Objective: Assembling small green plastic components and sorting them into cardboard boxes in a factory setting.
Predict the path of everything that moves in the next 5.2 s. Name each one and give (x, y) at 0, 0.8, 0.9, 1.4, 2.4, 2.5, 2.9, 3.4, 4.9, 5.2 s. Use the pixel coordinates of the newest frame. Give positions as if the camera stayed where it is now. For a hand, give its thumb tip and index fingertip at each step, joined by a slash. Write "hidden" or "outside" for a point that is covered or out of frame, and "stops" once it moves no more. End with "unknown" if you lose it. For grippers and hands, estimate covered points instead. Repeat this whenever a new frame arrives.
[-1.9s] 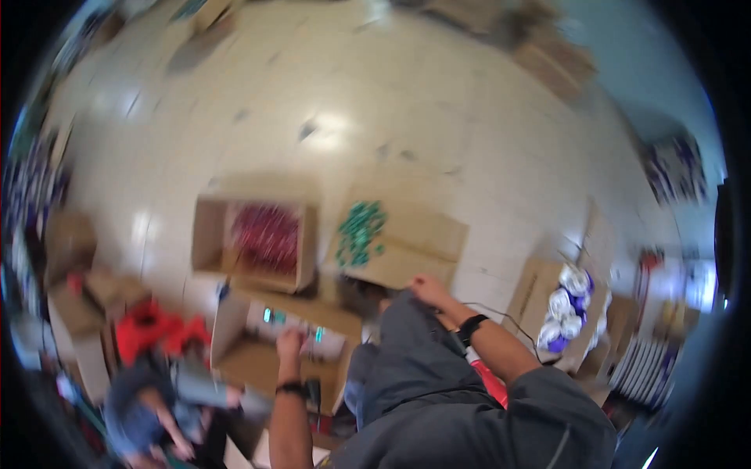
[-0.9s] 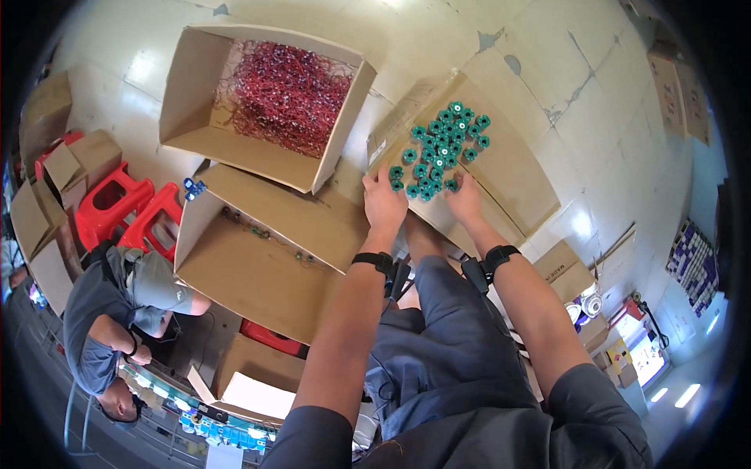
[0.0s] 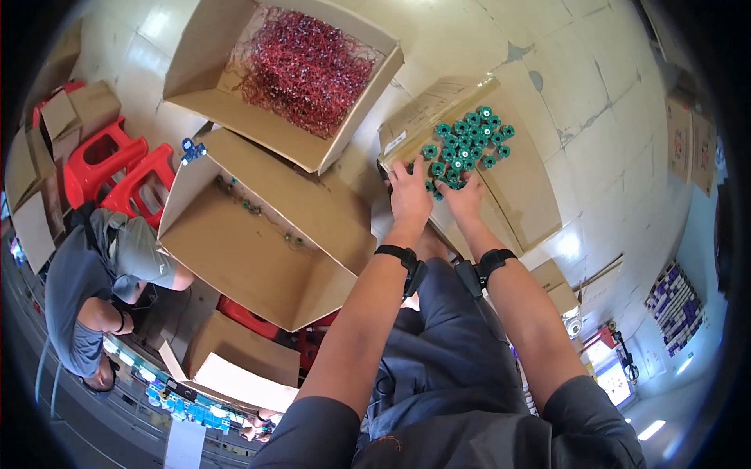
bunch of green plastic components: (410, 171) (415, 172) (415, 172) (413, 175) (437, 176) (436, 176) (439, 182) (439, 182) (218, 390) (220, 353)
bunch of green plastic components: (451, 184) (450, 181) (450, 181) (453, 191) (462, 191) (461, 192) (462, 194) (474, 201) (349, 308) (369, 317)
left hand: (428, 195)/(419, 159) (424, 191)/(426, 167) (423, 190)/(425, 167) (421, 195)/(424, 173) (438, 190)/(443, 173) (438, 189)/(443, 173) (443, 193)/(446, 183) (443, 196)/(445, 187) (217, 388)/(214, 389) (224, 352)/(217, 352)
right hand: (438, 184)/(467, 175) (439, 178)/(466, 172) (440, 180)/(466, 173) (449, 185)/(470, 178) (447, 188)/(465, 185) (447, 189)/(465, 186) (448, 191)/(465, 187) (461, 202)/(474, 196) (348, 310)/(345, 299) (365, 317)/(365, 305)

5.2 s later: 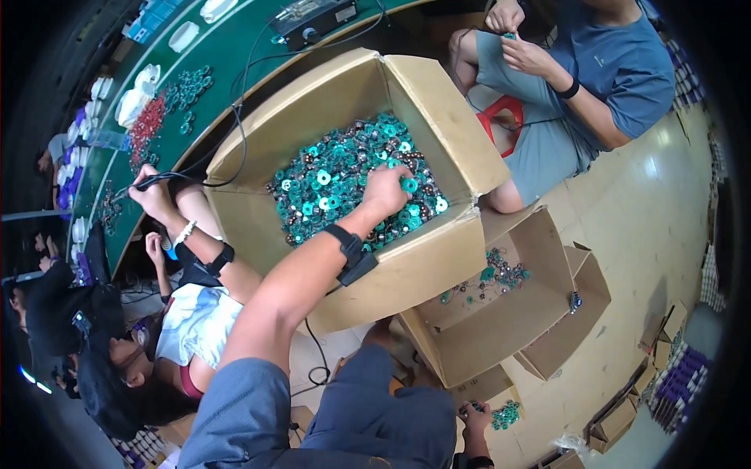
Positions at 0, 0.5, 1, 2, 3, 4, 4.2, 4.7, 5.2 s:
bunch of green plastic components: (402, 182) (434, 196) (444, 201) hidden hidden hidden hidden hidden hidden
bunch of green plastic components: (473, 409) (461, 420) (464, 414) (320, 241) (326, 264) hidden hidden hidden hidden
left hand: (407, 196)/(406, 176) (429, 203)/(436, 189) (442, 206)/(440, 192) (436, 285)/(434, 256) (432, 300)/(431, 283) (486, 308)/(501, 296) (507, 390)/(513, 388) (502, 398)/(513, 401) (499, 401)/(507, 401)
right hand: (465, 404)/(475, 402) (453, 415)/(462, 413) (456, 411)/(467, 409) (340, 261)/(323, 247) (307, 261)/(305, 257) (471, 421)/(472, 422) (485, 408)/(492, 411) (492, 400)/(497, 407) (494, 400)/(496, 404)

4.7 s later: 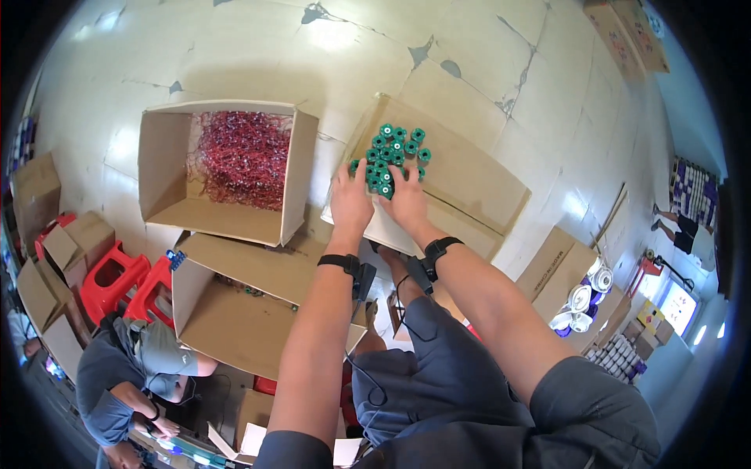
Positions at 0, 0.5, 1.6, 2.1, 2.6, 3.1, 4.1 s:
bunch of green plastic components: (358, 170) (365, 171) (362, 178) (363, 175) (360, 181) (357, 218) (288, 456)
bunch of green plastic components: (401, 175) (398, 177) (395, 183) (394, 183) (396, 187) (420, 206) (333, 335)
left hand: (365, 197)/(363, 162) (376, 190)/(371, 166) (375, 193)/(368, 170) (378, 194)/(374, 169) (369, 189)/(365, 176) (367, 218)/(355, 210) (283, 454)/(282, 455)
right hand: (382, 199)/(393, 168) (381, 190)/(391, 170) (383, 193)/(390, 170) (391, 196)/(388, 180) (390, 201)/(388, 182) (418, 206)/(417, 191) (328, 343)/(315, 336)

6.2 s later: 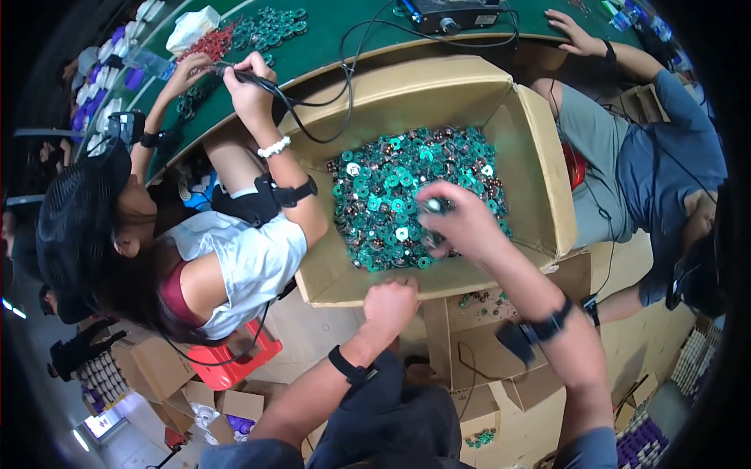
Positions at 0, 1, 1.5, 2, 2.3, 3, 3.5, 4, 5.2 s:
bunch of green plastic components: (435, 219) (334, 164) hidden hidden hidden hidden hidden hidden hidden
left hand: (417, 299)/(407, 290) (413, 308)/(406, 309) (405, 280)/(389, 262) (381, 269)/(378, 247) (480, 390)/(487, 380) (483, 429)/(498, 426) (480, 427)/(493, 422) (480, 427)/(490, 423) (482, 426)/(487, 425)
right hand: (425, 224)/(421, 205) (333, 172)/(333, 158) (445, 325)/(447, 320) (460, 423)/(460, 422) (461, 431)/(463, 439) (471, 432)/(478, 440) (472, 433)/(478, 437) (474, 433)/(478, 436) (466, 436)/(468, 438)

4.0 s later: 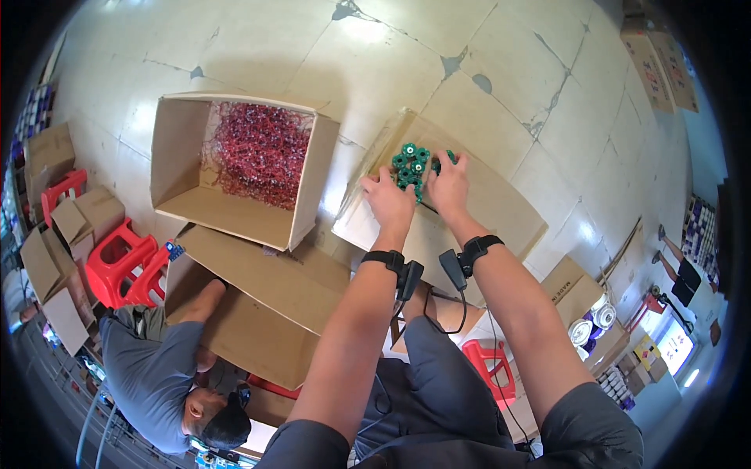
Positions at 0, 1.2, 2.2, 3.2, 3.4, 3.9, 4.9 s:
bunch of green plastic components: (394, 183) (390, 189) (298, 397) (295, 401) (292, 409) hidden hidden
bunch of green plastic components: (441, 163) (452, 178) (294, 370) (294, 416) (280, 438) (257, 460) (227, 398)
left hand: (408, 189)/(390, 173) (402, 199)/(393, 187) (285, 417)/(278, 417) (289, 411)/(294, 411) (285, 419)/(288, 419) (288, 439)/(292, 437) (287, 436)/(292, 436)
right hand: (434, 173)/(438, 154) (450, 183)/(452, 171) (312, 349)/(303, 343) (307, 397)/(295, 392) (292, 422)/(281, 418) (258, 452)/(250, 445) (232, 398)/(223, 393)

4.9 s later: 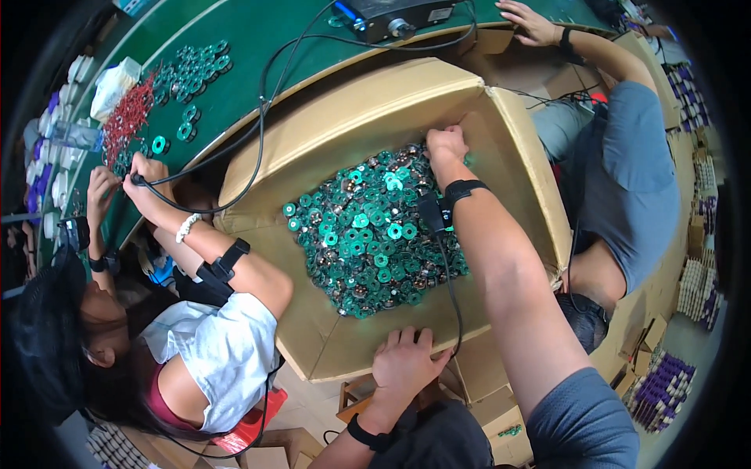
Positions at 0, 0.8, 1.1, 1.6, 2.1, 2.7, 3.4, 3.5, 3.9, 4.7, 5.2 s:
bunch of green plastic components: (514, 429) (514, 429) (514, 429) (514, 429) (514, 429) (514, 429) (514, 429) (514, 429) (511, 415) (496, 291) (455, 263)
bunch of green plastic components: (503, 433) (503, 433) (503, 433) (503, 433) (506, 431) (500, 442) (498, 441) (496, 443) (500, 435) (481, 399) (488, 409)
left hand: (446, 347)/(425, 340) (428, 335)/(401, 327) (422, 331)/(386, 319) (485, 395)/(492, 384) (486, 414)/(485, 403) (509, 425)/(518, 423) (507, 429)/(513, 430) (507, 431)/(515, 428) (504, 419)/(513, 410) (499, 297)/(499, 261) (445, 285)/(463, 266)
right hand: (433, 137)/(449, 131) (487, 413)/(489, 410) (473, 426)/(471, 425) (481, 430)/(479, 435) (501, 419)/(493, 427) (491, 433)/(492, 437) (487, 435)/(487, 436) (486, 437)/(486, 438) (486, 431)/(488, 430) (466, 395)/(471, 392) (475, 406)/(481, 402)

